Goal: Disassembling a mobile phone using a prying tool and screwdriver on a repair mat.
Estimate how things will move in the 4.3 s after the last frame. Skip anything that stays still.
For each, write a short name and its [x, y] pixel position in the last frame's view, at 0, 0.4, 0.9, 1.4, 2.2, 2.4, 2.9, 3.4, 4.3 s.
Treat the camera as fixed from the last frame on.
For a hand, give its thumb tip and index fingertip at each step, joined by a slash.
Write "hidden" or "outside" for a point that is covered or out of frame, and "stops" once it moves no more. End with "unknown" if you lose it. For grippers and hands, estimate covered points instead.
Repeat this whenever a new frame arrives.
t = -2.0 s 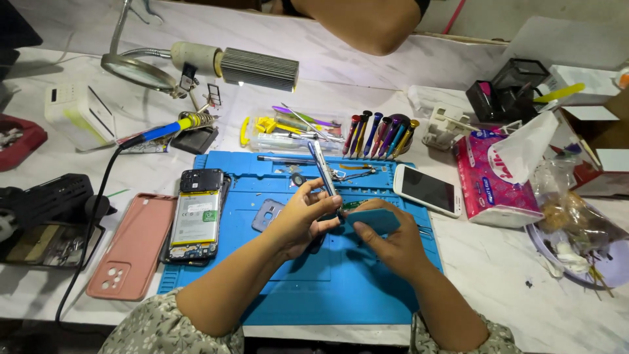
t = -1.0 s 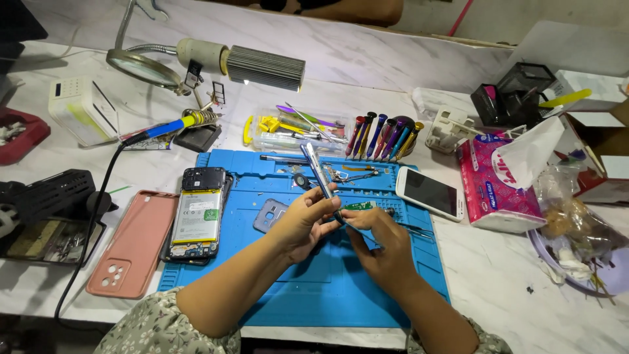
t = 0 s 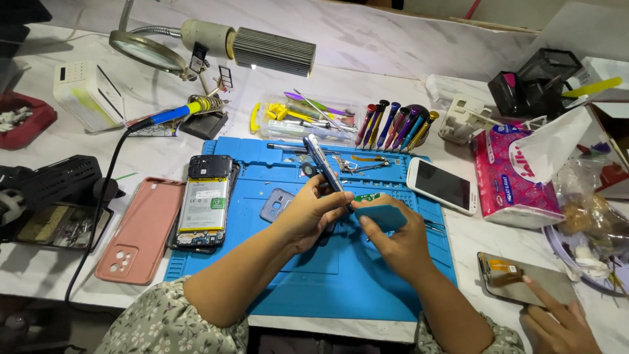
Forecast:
dark smartphone with back cover removed: [328, 172] [339, 172] [362, 186] [318, 179] [356, 224] [364, 222] [363, 220] [356, 214] [354, 213]
teal plastic prying card: [381, 217] [391, 215] [412, 209] [371, 236] [394, 215] [388, 219] [427, 209] [416, 221] [396, 216]
left hand: [358, 192]/[342, 175] [362, 204]/[344, 174] [360, 234]/[348, 170] [334, 178]/[331, 164] [348, 196]/[343, 154] [370, 248]/[371, 177] [373, 241]/[350, 202] [366, 230]/[344, 196] [361, 225]/[340, 202]
right hand: [362, 216]/[360, 213] [372, 218]/[372, 218] [397, 205]/[395, 208] [353, 238]/[358, 238] [385, 214]/[389, 215] [381, 218]/[382, 219] [406, 209]/[395, 205] [394, 224]/[397, 227] [385, 213]/[390, 231]

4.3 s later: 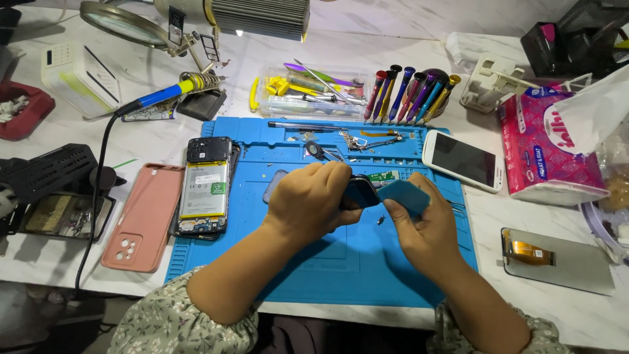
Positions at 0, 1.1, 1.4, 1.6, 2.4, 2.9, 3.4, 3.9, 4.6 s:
teal plastic prying card: [404, 197] [425, 187] [422, 191] [421, 197] [404, 202] [394, 200] [401, 184] [413, 182] [405, 194]
left hand: [366, 206]/[341, 182] [376, 215]/[346, 175] [373, 214]/[342, 173] [371, 210]/[342, 174] [368, 210]/[344, 176] [368, 208]/[343, 173] [368, 206]/[344, 173] [370, 210]/[345, 173] [363, 206]/[339, 180]
right hand: [391, 193]/[397, 213] [405, 188]/[411, 198] [402, 195]/[411, 205] [399, 193]/[402, 207] [391, 192]/[397, 211] [383, 191]/[388, 206] [387, 184]/[398, 197] [390, 191]/[404, 201] [385, 188]/[398, 208]

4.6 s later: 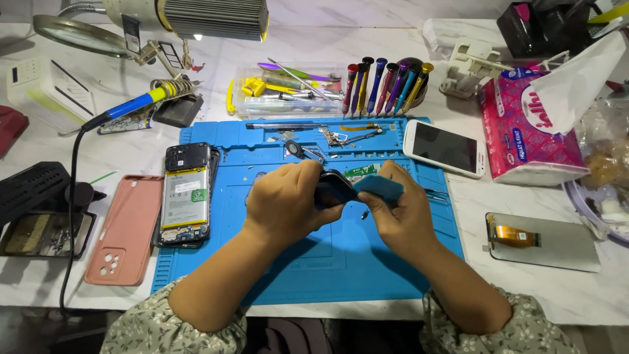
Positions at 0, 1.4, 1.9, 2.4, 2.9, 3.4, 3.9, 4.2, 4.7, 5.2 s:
dark smartphone with back cover removed: [333, 189] [337, 217] [323, 208] [326, 205] [331, 210] [334, 227] [322, 250] [310, 236] [305, 232] [311, 234]
teal plastic prying card: [378, 188] [403, 204] [405, 232] [392, 236] [395, 246] [397, 269] [380, 302] [361, 297] stops
left hand: [342, 202]/[315, 178] [357, 241]/[320, 197] [356, 246]/[311, 191] [360, 229]/[316, 187] [360, 233]/[315, 189] [356, 241]/[314, 211] [311, 240]/[308, 243] [324, 243]/[301, 230] [338, 246]/[299, 229] [340, 238]/[306, 221]
right hand: [358, 184]/[372, 202] [379, 221]/[374, 222] [376, 233]/[390, 232] [367, 226]/[378, 225] [367, 232]/[383, 234] [372, 248]/[390, 257] [369, 284]/[370, 267] [354, 275]/[353, 279] [357, 293]/[347, 287] [359, 285]/[354, 277]

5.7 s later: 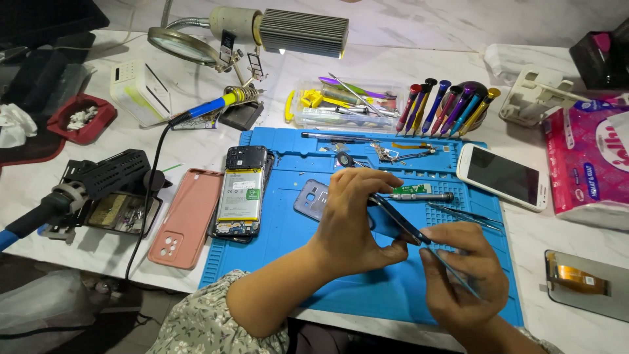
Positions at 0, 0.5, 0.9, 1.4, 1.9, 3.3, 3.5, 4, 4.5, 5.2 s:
dark smartphone with back cover removed: [395, 220] [397, 215] [399, 220] [375, 208] [381, 223] [384, 236] [385, 235] [386, 223] [387, 224] [396, 228]
teal plastic prying card: [454, 272] [453, 257] [461, 265] [468, 245] [483, 224] [417, 303] [415, 298] [431, 272] [411, 276] [449, 220]
left hand: [402, 238]/[389, 193] [400, 225]/[392, 186] [416, 248]/[396, 190] [404, 214]/[366, 175] [407, 225]/[383, 197] [401, 261]/[378, 229] [404, 255]/[378, 228] [403, 233]/[376, 216] [405, 238]/[375, 215] [421, 254]/[386, 219]
right hand: [423, 252]/[443, 256] [428, 237]/[442, 239] [434, 245]/[442, 252] [453, 250]/[446, 234] [449, 229]/[462, 214] [423, 275]/[419, 261] [421, 273]/[419, 256] [424, 274]/[426, 256] [419, 262]/[419, 255] [420, 216]/[415, 224]

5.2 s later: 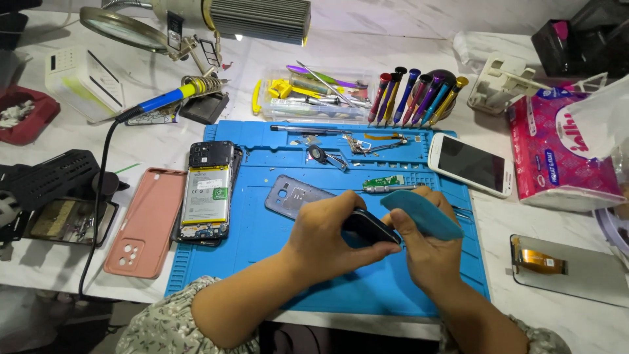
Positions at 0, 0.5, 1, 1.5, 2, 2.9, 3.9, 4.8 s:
dark smartphone with back cover removed: [370, 226] [357, 216] [350, 208] [346, 206] [350, 210] [359, 215] [355, 212] [355, 212]
teal plastic prying card: [423, 214] [443, 222] [437, 233] [421, 249] [388, 247] [417, 227] [413, 204] [428, 209]
left hand: [395, 251]/[360, 217] [384, 242]/[349, 204] [382, 233]/[345, 195] [376, 225]/[342, 190] [378, 221]/[342, 204] [382, 233]/[347, 208] [384, 238]/[346, 199] [384, 238]/[344, 201]
right hand: [394, 212]/[390, 220] [419, 223]/[420, 208] [413, 231]/[408, 215] [397, 236]/[399, 225] [389, 233]/[379, 219] [395, 226]/[391, 231] [410, 221]/[411, 203] [430, 203]/[420, 186]

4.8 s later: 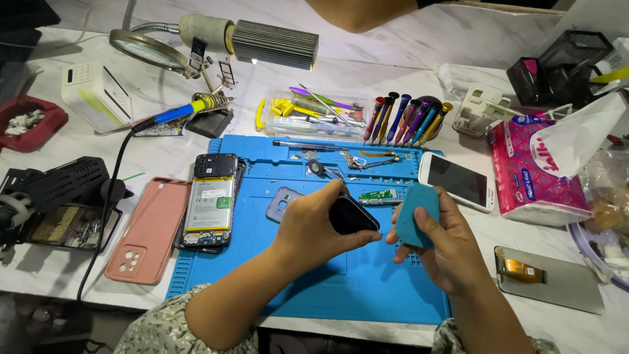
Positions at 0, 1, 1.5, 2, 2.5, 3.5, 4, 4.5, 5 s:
dark smartphone with back cover removed: [352, 216] [356, 225] [354, 217] [353, 228] [357, 220] [353, 218] [360, 220] [363, 220] [367, 222]
teal plastic prying card: [418, 215] [411, 222] [399, 235] [388, 265] [420, 230] [405, 236] [386, 252] [390, 244] [411, 218]
left hand: [378, 241]/[343, 207] [380, 249]/[346, 216] [373, 231]/[338, 216] [374, 233]/[343, 226] [382, 241]/[344, 214] [376, 234]/[341, 212] [374, 226]/[345, 218] [375, 223]/[347, 221] [378, 227]/[356, 214]
right hand: [419, 210]/[411, 195] [396, 231]/[415, 217] [379, 232]/[392, 232] [384, 260]/[389, 250] [396, 231]/[396, 220] [378, 231]/[384, 230] [380, 243]/[381, 231] [375, 238]/[384, 228] [389, 220]/[407, 236]

